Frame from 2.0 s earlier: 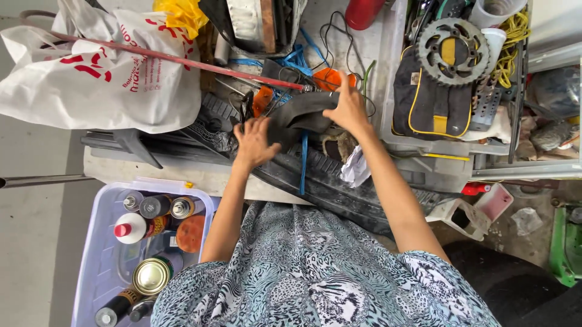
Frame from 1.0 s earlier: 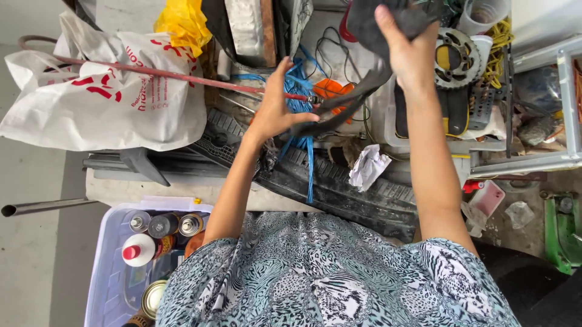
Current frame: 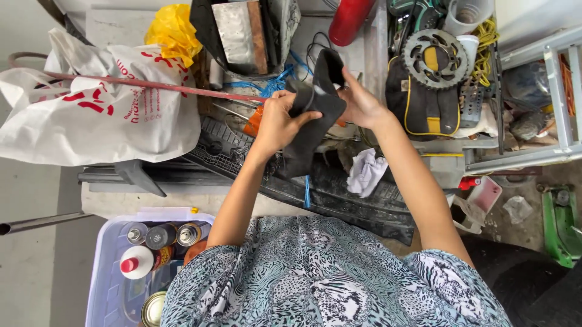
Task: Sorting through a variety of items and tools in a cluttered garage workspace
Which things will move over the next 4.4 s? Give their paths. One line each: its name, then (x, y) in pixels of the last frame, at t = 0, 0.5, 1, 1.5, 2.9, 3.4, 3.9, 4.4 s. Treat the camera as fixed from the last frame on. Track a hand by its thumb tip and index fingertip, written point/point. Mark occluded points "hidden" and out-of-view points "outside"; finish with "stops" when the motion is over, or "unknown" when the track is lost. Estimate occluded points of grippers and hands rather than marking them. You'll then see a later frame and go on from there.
black rubber sheet: (316, 107) (290, 108) (281, 109) (291, 132) (250, 19) (258, 23) (258, 16) (260, 18)
left hand: (318, 116)/(312, 106) (301, 115)/(291, 101) (233, 107)/(280, 130) (280, 135)/(285, 123) (197, 39)/(187, 10) (190, 36)/(180, 7) (231, 22)/(226, 4) (226, 17)/(218, 17)
right hand: (345, 70)/(320, 94) (295, 114)/(296, 91) (297, 112)/(288, 96) (294, 139)/(291, 121) (251, 48)/(260, 8) (263, 42)/(276, 20) (262, 42)/(251, 18) (276, 43)/(264, 15)

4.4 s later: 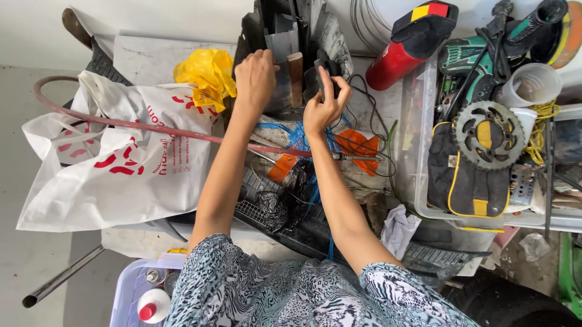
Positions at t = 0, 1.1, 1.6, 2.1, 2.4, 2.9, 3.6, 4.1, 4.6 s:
black rubber sheet: (318, 77) (326, 84) (335, 91) stops
wide metal scraper with wooden grip: (286, 82) (290, 92) (294, 115) (281, 110) (285, 112) (287, 108) (290, 101) stops
orange and white plastic piece: (359, 150) (359, 150) (359, 150) (359, 150) (359, 150) (360, 144) (382, 121) (410, 123) (410, 123)
tangle of blue plastic string: (302, 144) (302, 144) (302, 144) (302, 144) (302, 144) (302, 144) (302, 144) (302, 144) (319, 134)
red air hose: (168, 131) (168, 131) (168, 131) (168, 131) (168, 131) (168, 131) (177, 135) (176, 141) (180, 144)
crumpled black plastic bag: (280, 202) (280, 202) (280, 202) (280, 202) (280, 202) (280, 202) (287, 205) (299, 190) (300, 193)
left hand: (277, 65)/(269, 65) (278, 66)/(270, 65) (289, 89)/(287, 86) (271, 85)/(268, 86) (271, 82)/(267, 82) (294, 113)/(304, 97) (310, 180)/(303, 175) (304, 184)/(303, 179) (305, 187)/(305, 180)
right hand: (324, 94)/(320, 70) (304, 104)/(320, 101) (309, 122)/(312, 102) (290, 111)/(293, 104) (295, 109)/(303, 88) (359, 169)/(341, 152) (399, 120)/(403, 121) (331, 146)/(344, 140) (324, 134)/(329, 129)

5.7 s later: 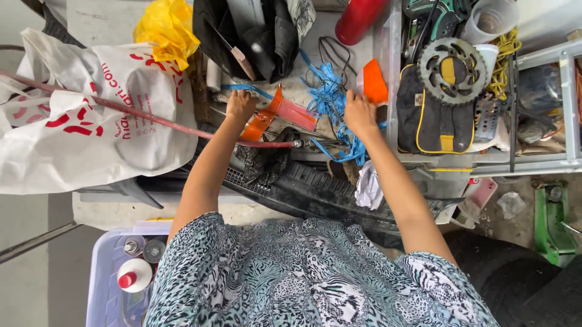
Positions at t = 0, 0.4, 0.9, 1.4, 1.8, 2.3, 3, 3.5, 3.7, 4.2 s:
orange plastic strip: (262, 120) (262, 120) (262, 120) (262, 120) (262, 120) (272, 134) (278, 133) (309, 122) (314, 116) hidden
tangle of blue plastic string: (335, 104) (316, 98) (318, 144) stops
flat pink rectangular piece: (296, 114) (296, 114) (296, 114) (303, 127) (308, 137) (307, 134) (293, 124) (282, 116) (290, 102) (306, 109)
long metal wiper arm: hidden hidden hidden (234, 112) (257, 121) (235, 98) (244, 76) (231, 68) (212, 62) (130, 44)
dark-handled paintbrush: hidden (204, 98) (204, 98) (195, 98) (175, 103) stops
left hand: (252, 104)/(254, 101) (252, 111)/(256, 102) (255, 117)/(258, 110) (262, 121)/(266, 112) (255, 122)/(262, 109) (186, 97)/(177, 74) (247, 116)/(240, 78) (258, 91)/(250, 74) (240, 84)/(231, 65) (166, 63)/(158, 50)
right hand: (351, 106)/(352, 95) (324, 117)/(332, 87) (299, 137)/(304, 122) (302, 132)/(309, 130) (304, 129)/(315, 134) (311, 120)/(324, 134) (315, 113)/(319, 126) (304, 93)/(292, 98) (303, 93)/(302, 89) (329, 88)/(336, 66)

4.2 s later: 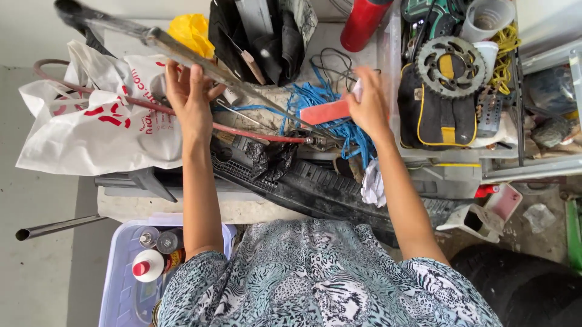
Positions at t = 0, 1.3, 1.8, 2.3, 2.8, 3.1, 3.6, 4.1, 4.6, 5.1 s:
flat pink rectangular piece: (326, 112) (376, 109) stops
long metal wiper arm: (168, 45) (537, 63) (540, 57) (532, 74) (569, 100) stops
round gray buffing pad: (348, 166) (348, 166) (348, 166) (348, 166) (348, 166) (348, 166) (370, 157) (384, 138) (366, 138) (332, 165)
crumpled white paper: (374, 184) (374, 184) (374, 184) (374, 184) (374, 184) (413, 166) (439, 162) (450, 185) stops
left hand: (195, 66)/(188, 55) (471, 112)/(470, 93) (457, 110)/(452, 92) (454, 107)/(451, 95) (386, 106)/(386, 102) (357, 129)/(349, 125) (376, 158)/(368, 156) (363, 141)/(355, 134) (323, 138)/(317, 136) (300, 167)/(296, 164)
right hand: (349, 91)/(356, 69) (524, 88)/(528, 85) (522, 86)/(529, 79) (524, 88)/(530, 72) (525, 97)/(533, 92) (399, 192)/(391, 166) (420, 174)/(421, 166) (406, 139)/(404, 137) (377, 134)/(385, 124) (343, 184)/(341, 170)

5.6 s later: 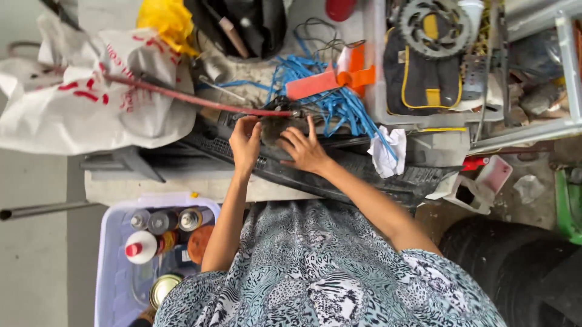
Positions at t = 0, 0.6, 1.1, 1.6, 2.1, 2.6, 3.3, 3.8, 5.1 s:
tangle of blue plastic string: (320, 91) (320, 91) (320, 91) (320, 91) (354, 79) (340, 76) (355, 73) stops
silver metal wiper arm: hidden hidden hidden hidden hidden hidden (347, 112) (347, 112) (367, 101)
round gray buffing pad: (280, 129) (314, 111) outside (462, 16) (477, 15) stops
red air hose: (164, 91) (164, 91) (164, 91) (164, 91) (164, 91) (195, 88) (183, 77) (177, 75) (176, 80)
crumpled black plastic bag: (277, 115) (277, 115) (277, 115) (277, 115) (277, 115) (303, 110) (305, 120) (299, 120) (273, 121)
left hand: (258, 122)/(255, 119) (295, 95)/(293, 91) (429, 35)/(437, 13) (419, 35)/(438, 13) (347, 77)/(334, 64) (309, 110)/(304, 97) (305, 95)/(300, 90) (305, 91)/(301, 83) (345, 104)/(355, 91)
right hand: (280, 162)/(281, 139) (300, 115)/(305, 103) outside (488, 11)/outside (381, 102)/(374, 95) (372, 96)/(364, 86) (368, 115)/(366, 112) (383, 115)/(387, 95) (381, 125)/(393, 89)

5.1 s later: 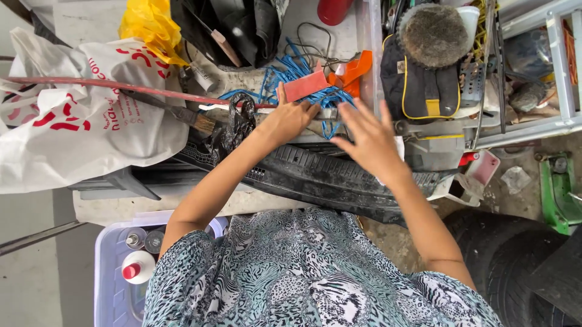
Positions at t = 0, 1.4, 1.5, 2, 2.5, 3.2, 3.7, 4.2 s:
silver metal wiper arm: (326, 114) (533, 39) (518, 39) (501, 37) (506, 45) (515, 63) stops
crumpled white paper: (396, 153) (396, 153) (396, 153) (396, 153) (396, 153) (375, 158) (367, 154) (319, 145)
left hand: (303, 117)/(314, 103) (433, 79)/(428, 37) (429, 81)/(423, 40) (422, 85)/(414, 48) (398, 89)/(390, 57) (354, 131)/(351, 116) (352, 129)/(367, 143) (315, 146)/(315, 136)
right hand: (332, 140)/(342, 105) (523, 58)/(519, 57) (511, 56)/(506, 57) (490, 51)/(495, 56) (499, 52)/(524, 40) (391, 148)/(392, 148) (377, 135)/(378, 133) (332, 122)/(330, 108)

